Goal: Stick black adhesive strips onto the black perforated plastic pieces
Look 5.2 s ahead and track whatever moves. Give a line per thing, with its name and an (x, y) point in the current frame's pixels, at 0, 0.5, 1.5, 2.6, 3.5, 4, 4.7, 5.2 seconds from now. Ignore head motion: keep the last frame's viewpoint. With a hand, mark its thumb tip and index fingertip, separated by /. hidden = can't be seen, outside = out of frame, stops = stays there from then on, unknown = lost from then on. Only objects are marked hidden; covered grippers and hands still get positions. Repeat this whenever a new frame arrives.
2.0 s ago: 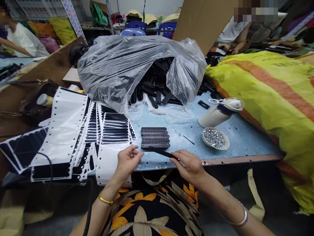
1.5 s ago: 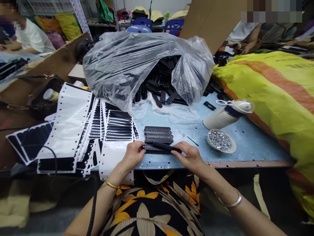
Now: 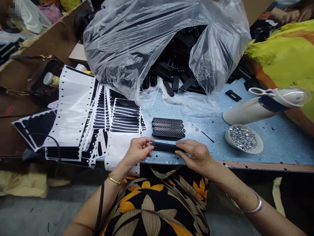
left hand: (155, 147)/(155, 143) (155, 145)/(155, 143) (155, 142)/(155, 143) (157, 144)/(155, 143) (154, 143)/(155, 143) (160, 146)/(155, 143) (157, 141)/(155, 146) (158, 141)/(155, 146)

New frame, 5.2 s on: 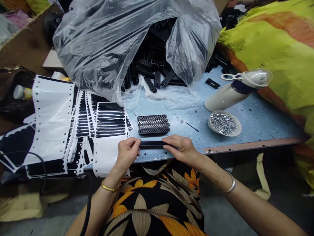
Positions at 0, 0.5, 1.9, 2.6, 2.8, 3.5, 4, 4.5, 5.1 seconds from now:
thin black pick tool: (192, 127) (192, 127) (190, 125) (189, 126) (189, 125) (173, 145) (171, 145) (171, 144) (190, 129)
left hand: (143, 139)/(142, 144) (143, 140)/(142, 144) (165, 148)/(164, 146) (163, 146)/(161, 149) (161, 146)/(160, 148) (163, 146)/(160, 149) (164, 146)/(161, 148) (162, 146)/(164, 146) (163, 146)/(164, 146)
right hand: (164, 144)/(159, 142) (165, 145)/(160, 141) (193, 128)/(192, 129) (195, 131)/(192, 131) (195, 128)/(191, 129) (177, 144)/(173, 149) (173, 143)/(170, 147) (173, 144)/(171, 149) (187, 134)/(185, 135)

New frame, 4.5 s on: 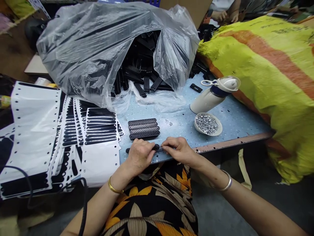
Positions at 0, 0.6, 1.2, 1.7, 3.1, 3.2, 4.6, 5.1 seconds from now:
thin black pick tool: (161, 146) (178, 131) (173, 132) stops
nearly empty white backing sheet: (34, 130) (34, 130) (34, 130) (34, 130) (34, 130) (34, 130) (34, 130) (59, 122)
left hand: (153, 150)/(155, 149) (154, 149)/(155, 149) (154, 150)/(152, 150) (135, 150)/(139, 148) (131, 148)/(134, 151) (131, 148)/(134, 151) (38, 113)/(38, 110) (35, 94)/(33, 87)
right hand: (163, 147)/(161, 151) (175, 136)/(174, 137) (154, 146)/(160, 150) (155, 147)/(161, 151) (156, 148)/(161, 151) (156, 148)/(162, 151) (101, 154)/(99, 156) unknown

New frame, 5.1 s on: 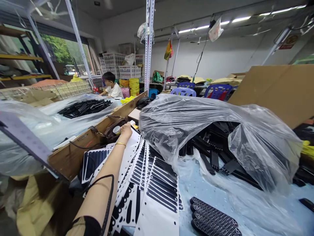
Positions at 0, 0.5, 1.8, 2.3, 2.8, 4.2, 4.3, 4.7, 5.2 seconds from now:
nearly empty white backing sheet: (126, 154) (129, 171) (139, 195) (135, 201) (137, 192) stops
black adhesive strip: (135, 130) (156, 153) (253, 223) outside outside outside outside stops
black perforated plastic piece: (213, 229) (213, 229) (213, 229) (213, 229) (213, 229) outside stops
left hand: (128, 132)/(129, 127) (143, 151)/(145, 148) (134, 142)/(135, 139) (148, 154)/(146, 148) outside/(203, 231) (190, 234)/(193, 224) (191, 234)/(194, 226) (191, 234)/(195, 229) (192, 233)/(195, 230)

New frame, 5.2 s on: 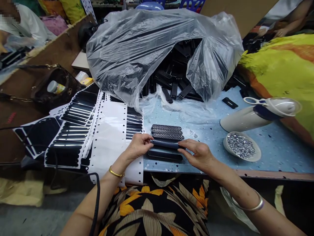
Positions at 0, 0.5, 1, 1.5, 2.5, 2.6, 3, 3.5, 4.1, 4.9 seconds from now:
nearly empty white backing sheet: (109, 138) (109, 138) (109, 138) (109, 138) (109, 138) (109, 138) (109, 138) (112, 142) (127, 148) hidden
left hand: (152, 145)/(155, 142) (153, 144)/(154, 142) (153, 140)/(154, 141) (154, 141)/(155, 143) (155, 142)/(155, 144) (156, 143)/(155, 145) (159, 147)/(168, 146) (116, 132)/(117, 125) (106, 136)/(109, 142) (132, 153)/(131, 150)
right hand: (179, 148)/(176, 147) (179, 148)/(175, 146) (178, 148)/(174, 147) (178, 149)/(175, 147) (176, 146)/(178, 150) (175, 145)/(177, 151) (183, 146)/(181, 154) (185, 144)/(181, 149) (150, 168)/(148, 158) unknown

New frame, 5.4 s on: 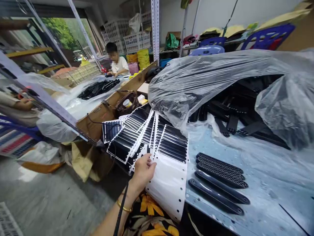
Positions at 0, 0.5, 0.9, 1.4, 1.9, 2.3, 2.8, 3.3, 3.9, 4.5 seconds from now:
white sheet half filled with black strips: (170, 167) (174, 165) (164, 171) (166, 174) (161, 169) stops
black adhesive strip: (172, 157) (175, 157) (165, 164) (161, 159) (217, 172) (209, 197) (228, 213) (220, 196) (241, 189) (235, 180)
left hand: (155, 162)/(153, 154) (169, 155)/(168, 154) (155, 166)/(155, 165) (159, 168)/(158, 169) (148, 164)/(148, 159) (191, 181)/(189, 187) (213, 188)/(203, 189) (216, 185)/(205, 187) (199, 169)/(201, 170) (200, 170)/(202, 168)

